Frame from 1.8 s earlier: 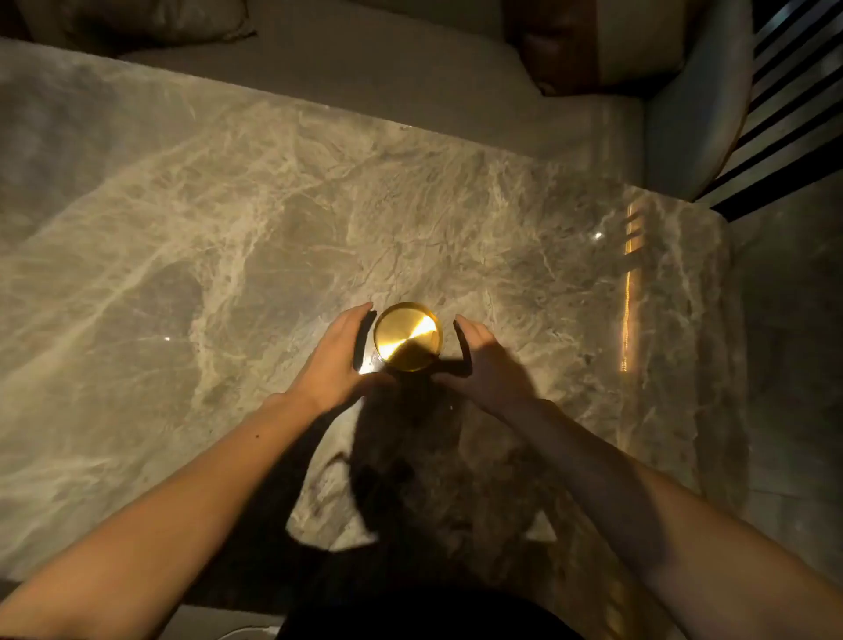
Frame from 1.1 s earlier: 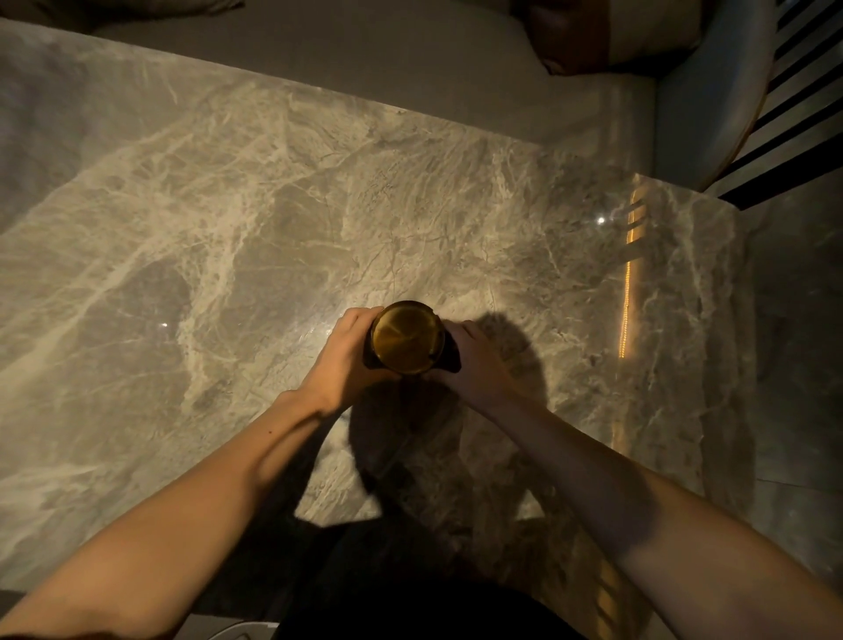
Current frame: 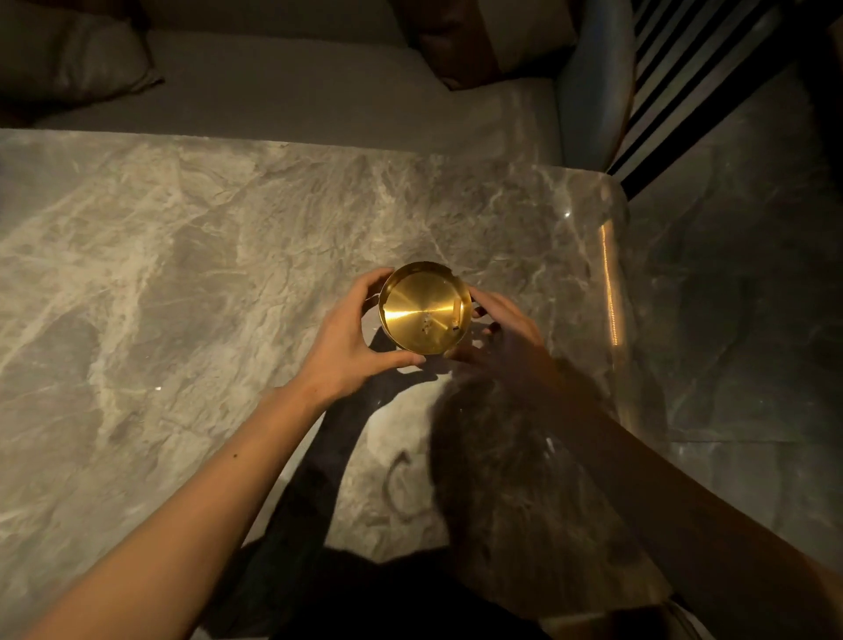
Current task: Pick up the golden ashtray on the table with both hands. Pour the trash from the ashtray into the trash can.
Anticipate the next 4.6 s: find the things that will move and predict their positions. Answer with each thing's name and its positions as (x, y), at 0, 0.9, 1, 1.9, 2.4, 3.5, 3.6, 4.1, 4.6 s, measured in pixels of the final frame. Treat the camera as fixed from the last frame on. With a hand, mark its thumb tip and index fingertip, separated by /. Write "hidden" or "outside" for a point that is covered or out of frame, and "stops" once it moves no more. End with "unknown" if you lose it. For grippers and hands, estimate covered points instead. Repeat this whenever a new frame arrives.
golden ashtray: (424, 309) (557, 301) (546, 305) (760, 348) (732, 385) (650, 393) (649, 391) (639, 387) (635, 387)
left hand: (425, 364)/(397, 276) (566, 362)/(537, 258) (556, 363)/(533, 261) (795, 394)/(732, 321) (763, 411)/(698, 366) (657, 391)/(632, 394) (653, 389)/(628, 395) (634, 372)/(646, 396) (627, 375)/(639, 385)
right hand: (441, 355)/(460, 290) (578, 342)/(591, 278) (571, 341)/(585, 282) (799, 372)/(782, 339) (759, 397)/(756, 373) (667, 395)/(659, 385) (665, 395)/(659, 383) (657, 396)/(654, 376) (653, 396)/(650, 371)

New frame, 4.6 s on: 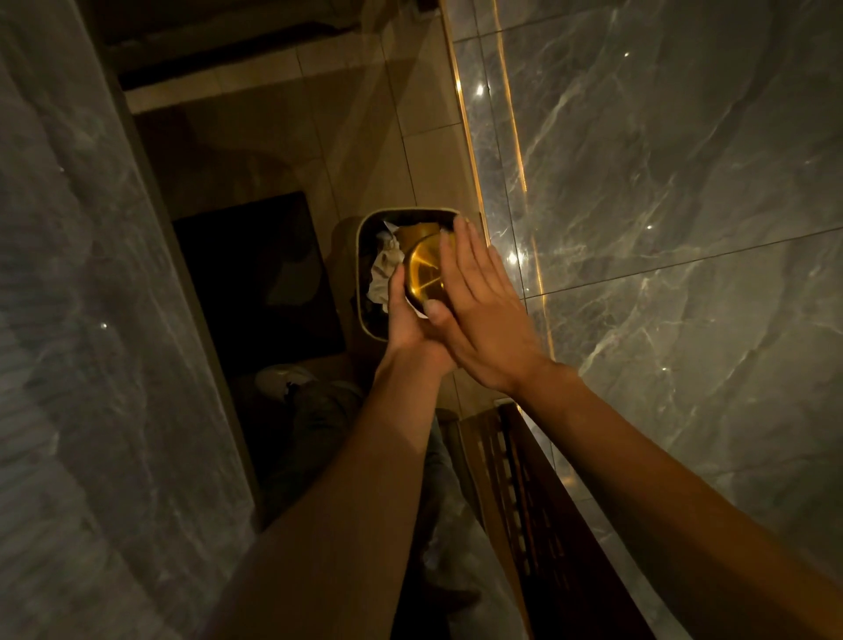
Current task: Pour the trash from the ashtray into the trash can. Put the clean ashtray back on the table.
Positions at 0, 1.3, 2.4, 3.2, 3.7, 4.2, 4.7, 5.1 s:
golden ashtray: (436, 274) (435, 274) (442, 273) (441, 255) (487, 269) (512, 288) (372, 327) outside
left hand: (413, 257)/(459, 263) (403, 264)/(456, 265) (408, 261)/(461, 248) (410, 253)/(467, 241) (487, 259)/(500, 275) (561, 345)/(478, 254) (438, 528)/(273, 224) unknown
right hand: (429, 304)/(442, 243) (417, 321)/(422, 270) (428, 282)/(447, 222) (424, 300)/(437, 243) (513, 241)/(509, 230) (588, 266)/(556, 245) (507, 329)/(468, 252) outside

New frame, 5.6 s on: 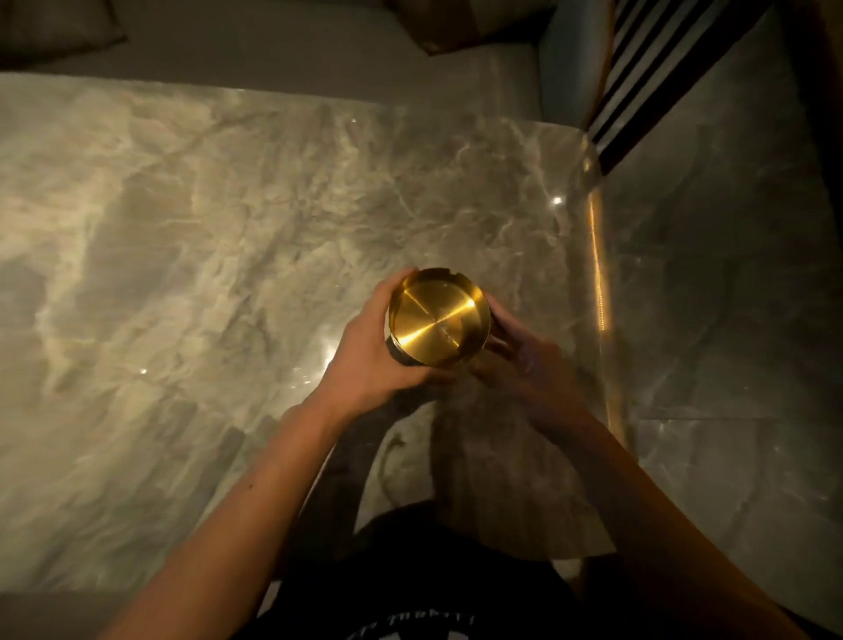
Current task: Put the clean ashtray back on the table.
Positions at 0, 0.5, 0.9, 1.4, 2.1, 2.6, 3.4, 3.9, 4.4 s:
golden ashtray: (439, 318) (274, 322) (318, 324) (204, 336) outside outside outside outside outside
left hand: (455, 380)/(421, 273) (296, 386)/(247, 278) (335, 387)/(279, 282) (224, 400)/(166, 298) outside outside outside outside outside
right hand: (461, 361)/(476, 300) (312, 363)/(321, 285) (356, 366)/(354, 287) (244, 374)/(247, 294) outside outside outside outside outside

